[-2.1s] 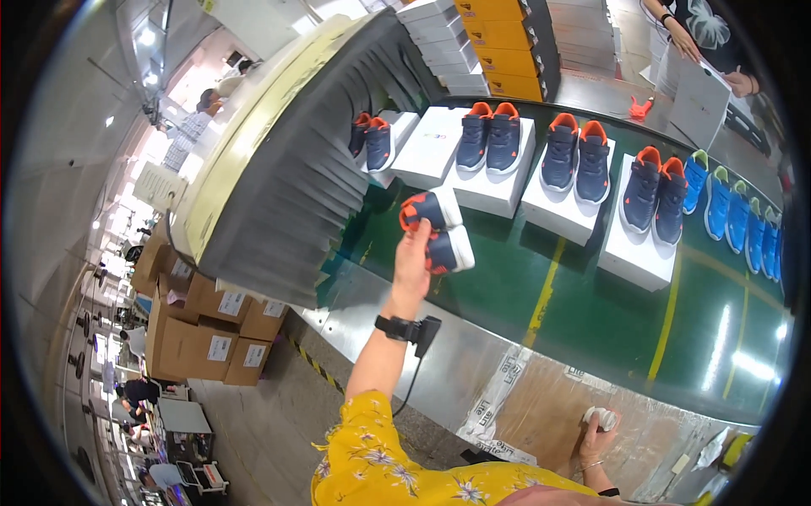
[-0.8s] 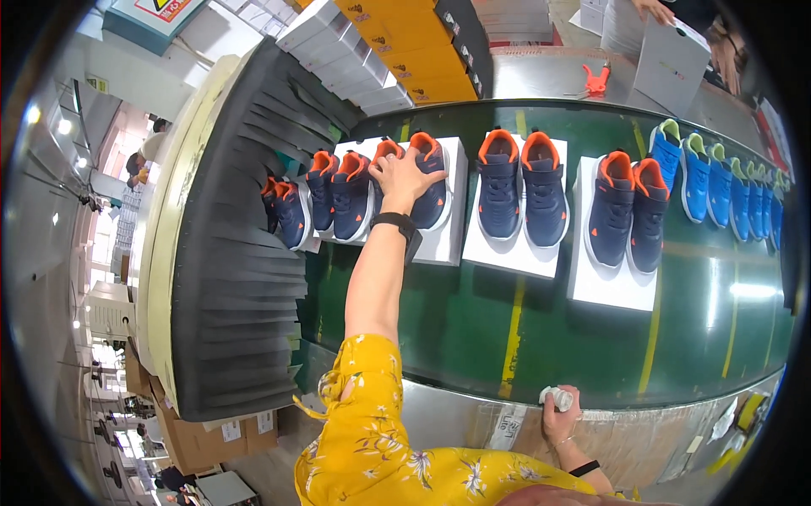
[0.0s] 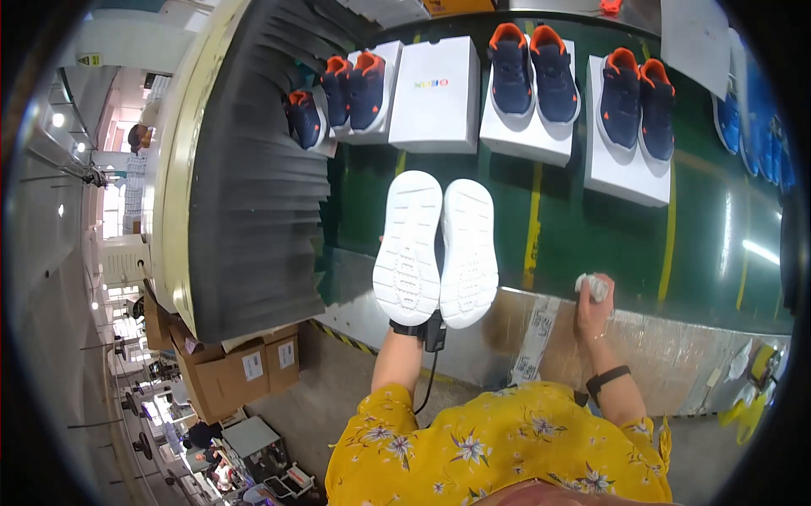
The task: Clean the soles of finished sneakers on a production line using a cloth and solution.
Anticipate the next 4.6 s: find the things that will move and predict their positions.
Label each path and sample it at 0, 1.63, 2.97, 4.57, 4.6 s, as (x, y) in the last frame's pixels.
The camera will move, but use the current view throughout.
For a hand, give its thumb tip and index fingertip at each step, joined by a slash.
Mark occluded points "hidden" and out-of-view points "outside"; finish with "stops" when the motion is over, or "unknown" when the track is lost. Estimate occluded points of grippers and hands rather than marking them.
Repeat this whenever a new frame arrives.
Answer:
pair of navy and orange sneakers: (435, 250) (510, 353) (521, 347) (369, 114) (369, 114)
pair of navy and orange sneakers: (533, 75) (533, 75) (533, 75) (488, 130) (490, 146)
wadded white cloth: (592, 286) (544, 353) (561, 307) (587, 311) (587, 310)
left hand: (386, 243)/(408, 217) (512, 347)/(517, 315) (491, 329)/(514, 322) (489, 125)/(476, 113) (490, 151)/(477, 136)
right hand: (585, 282)/(594, 276) (531, 357)/(536, 341) (551, 310)/(561, 297) (578, 307)/(587, 300) (580, 307)/(589, 300)

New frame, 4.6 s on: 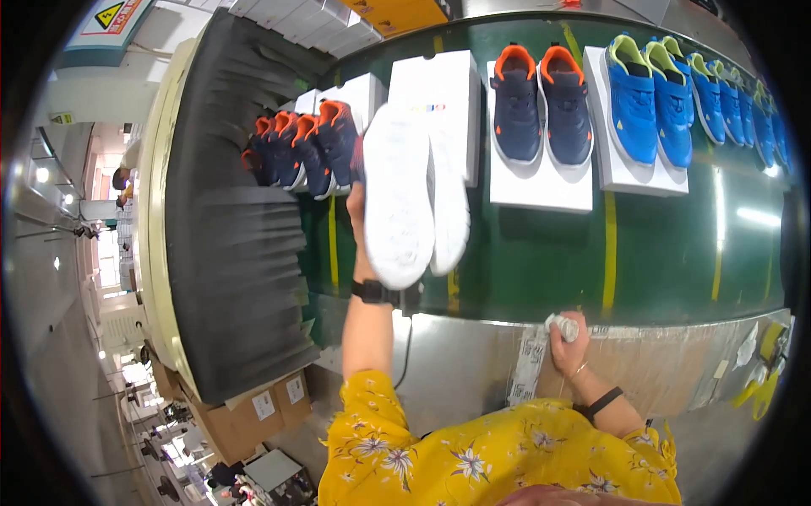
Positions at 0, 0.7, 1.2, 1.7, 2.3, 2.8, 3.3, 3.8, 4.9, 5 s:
pair of navy and orange sneakers: (413, 194) (461, 343) (503, 379) (502, 385) (509, 383) (509, 388) (474, 368) (459, 358) (353, 144) (353, 144)
wadded white cloth: (563, 328) (565, 311) (538, 378) (515, 416) (533, 355) (472, 364) (584, 304) (583, 300) (584, 311) (587, 311)
left hand: (416, 197)/(407, 178) (477, 354)/(467, 329) (496, 386)/(490, 363) (486, 382)/(503, 361) (507, 384)/(514, 362) (488, 380)/(498, 363) (476, 371)/(498, 357) (458, 354)/(489, 343) (412, 114)/(377, 88) (473, 113)/(435, 76)
right hand: (554, 325)/(563, 317) (555, 311)/(563, 304) (521, 389)/(526, 370) (513, 421)/(503, 408) (518, 365)/(521, 350) (470, 375)/(471, 358) (572, 302)/(574, 305) (574, 298)/(575, 302) (576, 309)/(580, 306) (578, 310)/(582, 307)

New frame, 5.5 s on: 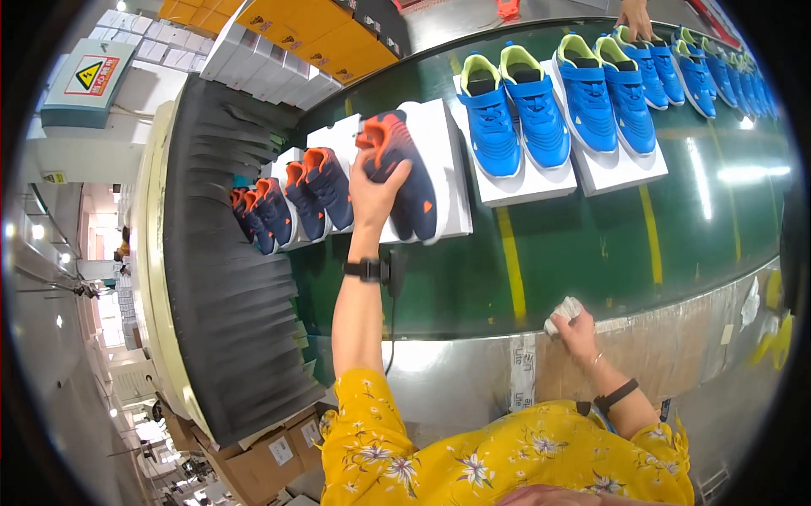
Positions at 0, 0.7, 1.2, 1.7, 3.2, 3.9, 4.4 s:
navy and orange sneaker: (385, 177) (492, 353) (513, 371) (463, 342) (570, 353) stops
navy and orange sneaker: (413, 177) (432, 366) (466, 372) (510, 366) (594, 341) (606, 334) (612, 330)
wadded white cloth: (564, 314) (566, 304) (575, 303) (706, 310) hidden (630, 357) (628, 359)
left hand: (404, 166)/(386, 155) (407, 364)/(445, 333) (430, 374)/(462, 353) (512, 379)/(492, 360) (580, 318)/(568, 303) (599, 320)/(588, 301) (605, 316)/(592, 298)
right hand: (554, 316)/(559, 312) (556, 306)/(562, 301) (564, 303)/(569, 296) (699, 304)/(708, 301) unknown

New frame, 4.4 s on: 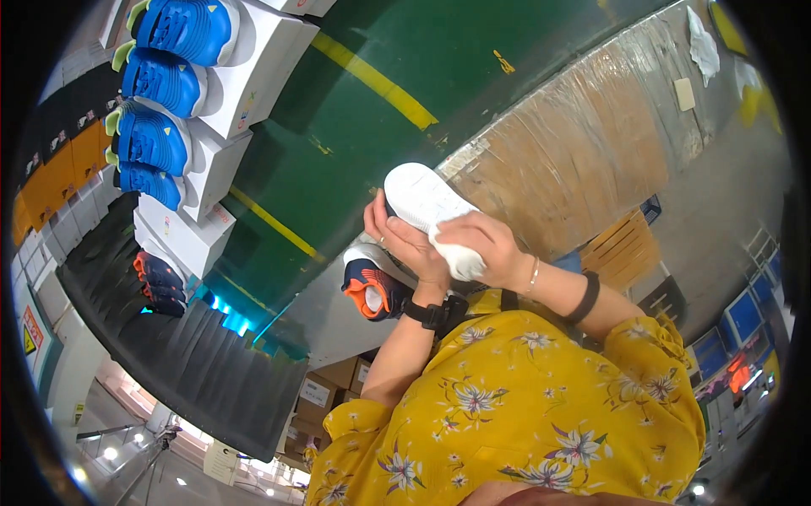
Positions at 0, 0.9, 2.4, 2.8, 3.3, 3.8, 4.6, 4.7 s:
navy and orange sneaker: (431, 213) (444, 200) (466, 206) (464, 193) (465, 190) (494, 177) (432, 249) (432, 251)
wadded white cloth: (459, 256) (475, 233) (422, 172) (448, 186) (436, 159) (528, 83) (537, 57) (542, 55)
left hand: (393, 214)/(379, 191) (412, 200)/(389, 178) (414, 184)/(398, 164) (424, 176)/(408, 156) (430, 163)/(412, 148) (457, 147)/(436, 126) (437, 234)/(395, 205) (444, 239)/(398, 208)
right hand: (439, 252)/(431, 230) (448, 231)/(452, 206) (426, 187)/(417, 160) (447, 188)/(443, 163) (441, 167)/(433, 141) (505, 83)/(509, 77) (529, 47)/(533, 59) (529, 46)/(533, 58)

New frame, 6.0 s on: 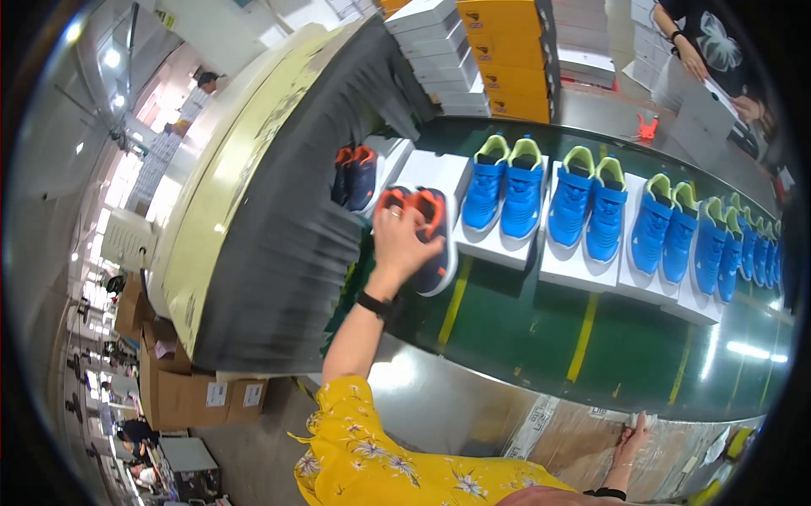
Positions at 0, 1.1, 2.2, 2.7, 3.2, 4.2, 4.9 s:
navy and orange sneaker: (394, 234) (369, 210) stops
navy and orange sneaker: (435, 240) (372, 197) stops
pair of blue and lime sneakers: (503, 187) (502, 192) (472, 416) (467, 424) (473, 411) (488, 434) (516, 444)
wadded white cloth: (637, 423) (639, 427) (660, 403) (664, 403) (661, 406) (652, 415) (551, 439)
left hand: (437, 240)/(419, 225) (532, 188)/(506, 161) (372, 418)/(372, 374) (423, 425)/(395, 392) (475, 426)/(451, 405) (453, 413)/(482, 397) (494, 418)/(525, 411)
right hand: (644, 413)/(638, 422) (641, 416)/(637, 423) (644, 404)/(658, 389) (666, 390)/(659, 401) (665, 397)/(658, 406) (649, 404)/(645, 407) (534, 439)/(542, 429)

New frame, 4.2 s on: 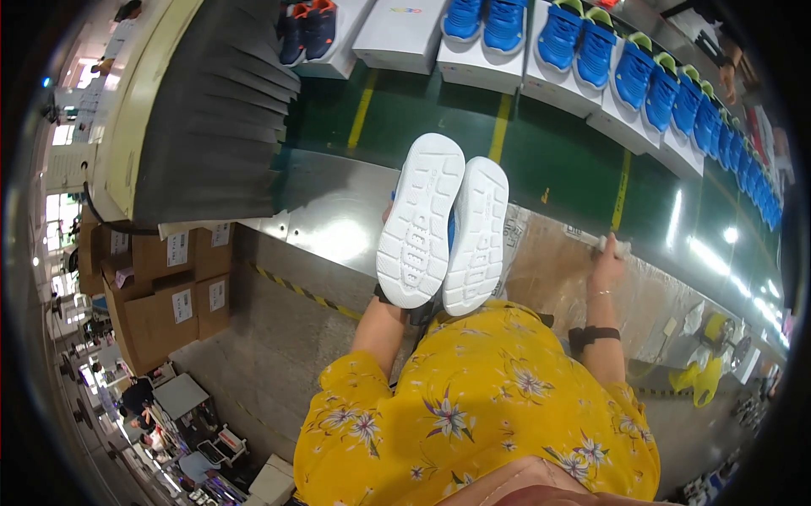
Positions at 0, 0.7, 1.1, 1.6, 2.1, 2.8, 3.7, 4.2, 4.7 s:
pair of blue and lime sneakers: (444, 228) (476, 256) (477, 256) (475, 254) (482, 250) (432, 135) (358, 29) stops
pair of blue and lime sneakers: (484, 20) (484, 20) (484, 20) (484, 20) (484, 20) (484, 20) (484, 20) (465, 6) (510, 87)
wadded white cloth: (615, 247) (514, 244) (518, 241) (523, 208) (509, 177) (546, 199) (539, 205) (535, 209) (542, 197)
left hand: (401, 199)/(429, 180) (447, 223)/(480, 216) (448, 221)/(484, 221) (456, 226)/(483, 223) (467, 229)/(496, 224) (419, 114)/(416, 106) (483, 13)/outside (489, 13)/outside (510, 103)/(492, 67)
right hand: (611, 234)/(606, 238) (495, 244)/(502, 232) (498, 241)/(507, 229) (507, 213)/(517, 206) (494, 181)/(503, 174) (536, 196)/(543, 192) (517, 214)/(527, 207) (526, 206)/(536, 202) (534, 195)/(542, 190)

